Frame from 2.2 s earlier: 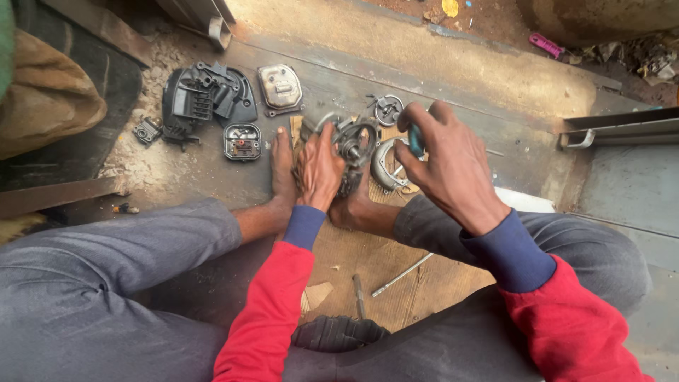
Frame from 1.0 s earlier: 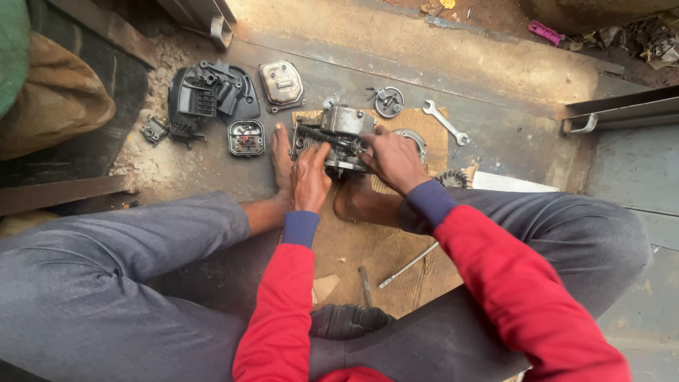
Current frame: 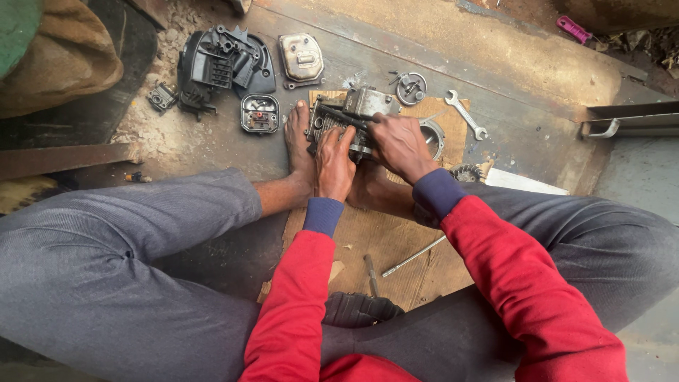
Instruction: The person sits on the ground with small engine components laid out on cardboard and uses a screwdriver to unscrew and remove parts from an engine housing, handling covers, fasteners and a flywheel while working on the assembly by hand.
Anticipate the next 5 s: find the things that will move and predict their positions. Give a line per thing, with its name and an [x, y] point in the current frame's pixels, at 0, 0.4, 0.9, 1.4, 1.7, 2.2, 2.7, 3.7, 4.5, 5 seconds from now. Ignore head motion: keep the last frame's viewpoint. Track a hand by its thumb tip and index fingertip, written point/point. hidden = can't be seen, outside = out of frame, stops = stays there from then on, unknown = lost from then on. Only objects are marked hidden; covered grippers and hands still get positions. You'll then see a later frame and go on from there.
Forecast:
small metal engine housing: [351, 121] [344, 120] [352, 120] [348, 123] [345, 124] [344, 124] [368, 129] [346, 116] stops
teal-handled screwdriver: hidden [398, 98] hidden hidden hidden [352, 93] [369, 92] [403, 88] [399, 86] hidden
left hand: [343, 154]/[350, 128] [348, 154]/[345, 131] [387, 150]/[352, 135] [389, 149]/[342, 134] [388, 148]/[336, 139] [380, 142]/[352, 128] [351, 131]/[344, 120] [314, 105]/[299, 92] stops
right hand: [378, 143]/[380, 135] [350, 120]/[353, 120] [369, 129]/[379, 118] [362, 129]/[378, 127] [349, 127]/[350, 125] [356, 102]/[355, 87] [418, 84]/[397, 62] [409, 101]/[387, 70] [411, 101]/[388, 70] [392, 105]/[391, 87]

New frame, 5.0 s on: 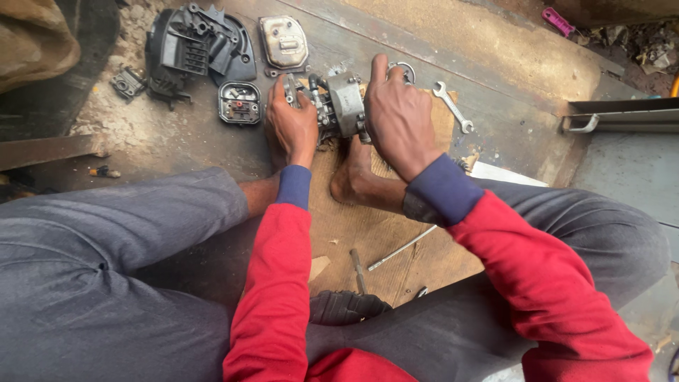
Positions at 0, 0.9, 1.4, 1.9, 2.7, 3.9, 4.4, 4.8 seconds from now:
small metal engine housing: [331, 106] [324, 103] [335, 107] [342, 108] [334, 95] stops
left hand: [301, 94]/[283, 75] [309, 87]/[302, 59] [325, 77]/[328, 52] [335, 86]/[344, 58] [354, 138]/[355, 128] [363, 135]/[365, 122] [360, 131]/[350, 125] [364, 130]/[359, 118]
right hand: [382, 98]/[381, 79] [342, 138]/[332, 121] [360, 159]/[328, 150] [375, 137]/[350, 136] [373, 134]/[382, 91] [377, 132]/[370, 97] [372, 126]/[375, 96] [380, 112]/[359, 91]

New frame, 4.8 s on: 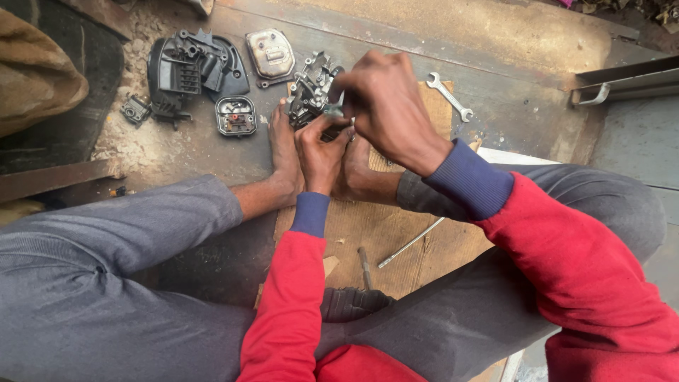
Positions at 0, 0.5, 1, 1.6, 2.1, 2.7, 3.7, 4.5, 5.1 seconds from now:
small metal engine housing: [317, 92] [319, 94] [318, 93] [319, 93] [318, 92] [319, 90] [328, 95] [329, 94] [333, 96]
teal-handled screwdriver: [335, 111] [346, 130] [354, 124] [352, 118] [350, 117] [340, 121] [385, 68] [373, 71] [365, 89]
left hand: [352, 127]/[346, 116] [350, 133]/[349, 125] [351, 131]/[351, 119] [350, 130]/[350, 120] [350, 134]/[356, 120] [347, 139]/[347, 119] [345, 144]/[353, 128] [358, 134]/[350, 101] [361, 128]/[331, 86]
right hand: [356, 106]/[332, 88] [355, 115]/[342, 92] [362, 125]/[350, 116] [360, 124]/[341, 104] [346, 133]/[336, 104] [358, 129]/[341, 111] [396, 68]/[396, 58] [383, 75]/[382, 65] [385, 98]/[376, 78]

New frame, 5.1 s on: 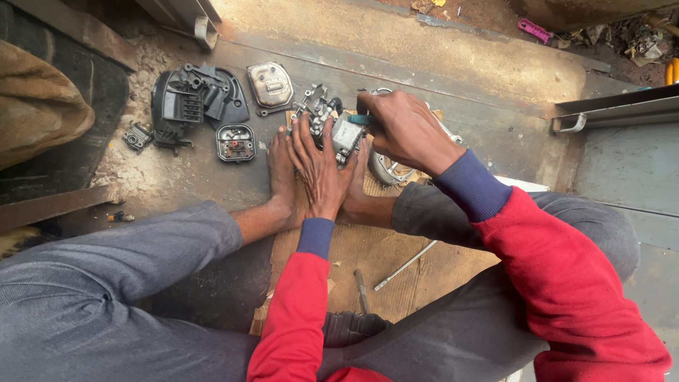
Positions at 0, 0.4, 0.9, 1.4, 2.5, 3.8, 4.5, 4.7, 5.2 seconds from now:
teal-handled screwdriver: [361, 121] [361, 119] [362, 117] [362, 114] [367, 116] [375, 86] [367, 98] [376, 107] [367, 101]
left hand: [356, 155]/[328, 116] [360, 147]/[315, 98] [354, 154]/[331, 100] [358, 152]/[337, 98] [380, 125]/[376, 123] [365, 122]/[373, 111] [373, 118]/[368, 106] [372, 119]/[378, 106] [376, 117]/[377, 110]
right hand: [380, 129]/[371, 111] [371, 124]/[348, 100] [346, 115]/[355, 115] [356, 122]/[361, 115] [387, 120]/[368, 103] [383, 103]/[374, 106] [374, 100]/[375, 84] [380, 105]/[371, 105] [376, 100]/[362, 88]

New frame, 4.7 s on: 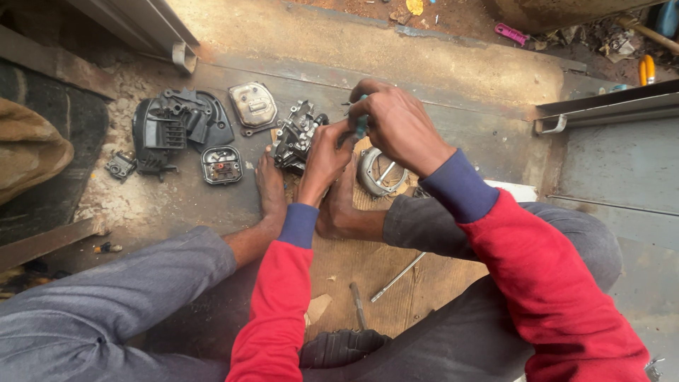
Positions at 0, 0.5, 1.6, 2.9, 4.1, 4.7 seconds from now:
small metal engine housing: [304, 139] [305, 139] [305, 138] [308, 150] stops
teal-handled screwdriver: [360, 126] [350, 122] [359, 132] [500, 61] [376, 105] [344, 102]
left hand: [357, 135]/[362, 121] [361, 133]/[361, 125] [352, 148]/[358, 138] [365, 144]/[361, 141] [255, 95]/[268, 106] [295, 126]/[291, 115]
right hand: [364, 124]/[355, 124] [359, 120]/[344, 108] [362, 128]/[355, 120] [493, 77]/[515, 54] [368, 81]/[381, 82] [337, 96]/[342, 84]

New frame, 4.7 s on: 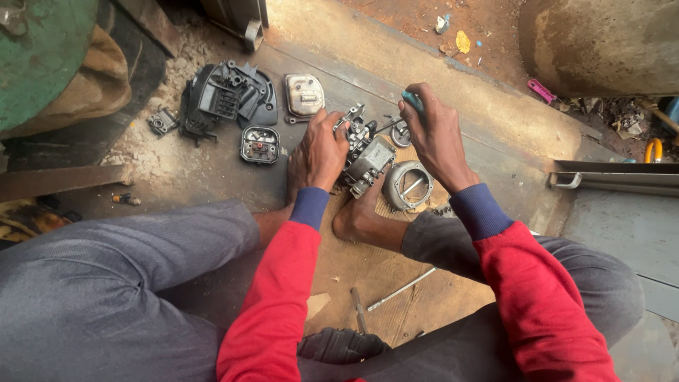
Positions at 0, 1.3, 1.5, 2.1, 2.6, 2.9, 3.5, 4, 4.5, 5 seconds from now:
teal-handled screwdriver: [405, 111] [382, 130] [378, 130] [378, 131] [383, 121] [386, 115] [393, 102] [389, 115] [396, 108] [396, 105]
left hand: [343, 124]/[341, 113] [361, 114]/[347, 114] [366, 113]/[356, 110] [357, 118]/[352, 118] [357, 119]/[352, 117] [356, 118]/[350, 118] [369, 116]/[371, 102] [382, 123]/[388, 115] [396, 131]/[385, 117] [391, 131]/[382, 122]
right hand: [401, 104]/[407, 95] [391, 110]/[400, 102] [386, 104]/[394, 97] [384, 106]/[392, 106] [371, 96]/[384, 99] [363, 96]/[373, 107] [390, 107]/[398, 77] [387, 118]/[384, 109] [398, 116]/[402, 88] [398, 109]/[403, 85]

